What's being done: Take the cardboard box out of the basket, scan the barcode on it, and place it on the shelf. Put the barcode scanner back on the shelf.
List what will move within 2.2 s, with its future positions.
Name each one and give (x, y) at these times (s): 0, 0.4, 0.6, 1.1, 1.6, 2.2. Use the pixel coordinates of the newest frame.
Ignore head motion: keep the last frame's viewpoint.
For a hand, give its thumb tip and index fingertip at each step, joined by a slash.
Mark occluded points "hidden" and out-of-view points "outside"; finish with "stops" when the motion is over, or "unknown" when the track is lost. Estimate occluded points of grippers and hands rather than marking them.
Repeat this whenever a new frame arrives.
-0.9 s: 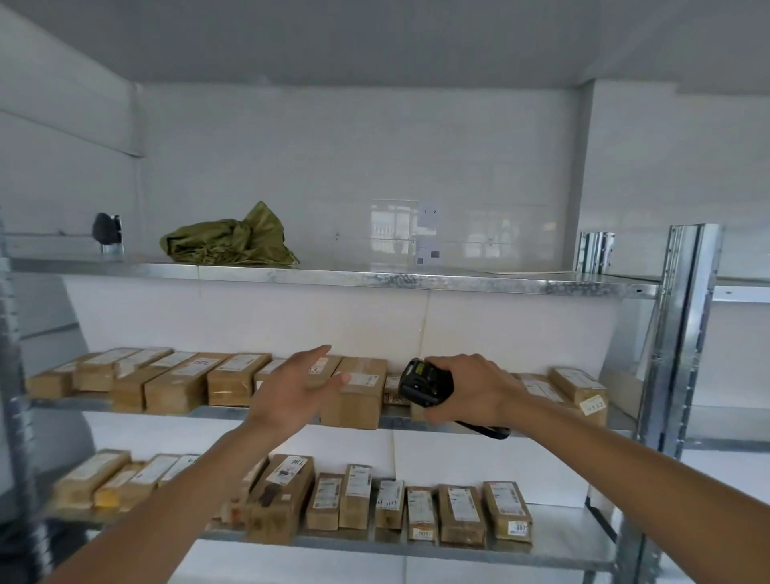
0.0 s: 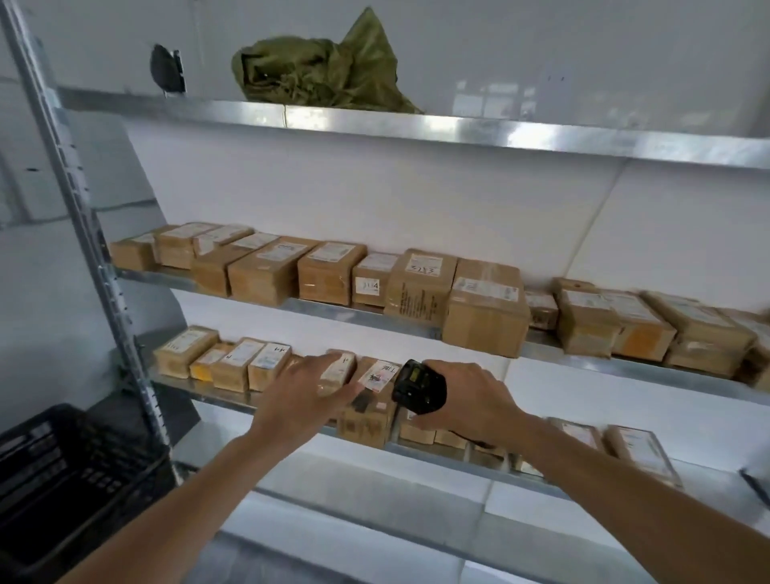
black barcode scanner: (420, 388) (372, 417) (369, 449) (383, 502) (397, 518) (394, 503)
left hand: (363, 375)/(345, 348) (333, 417)/(321, 394) (337, 446)/(323, 421) (353, 493)/(340, 474) (366, 519)/(353, 506) (365, 518)/(354, 507)
right hand: (404, 419)/(414, 382) (359, 445)/(370, 405) (360, 474)/(367, 436) (379, 520)/(384, 487) (394, 534)/(399, 507) (388, 516)/(399, 491)

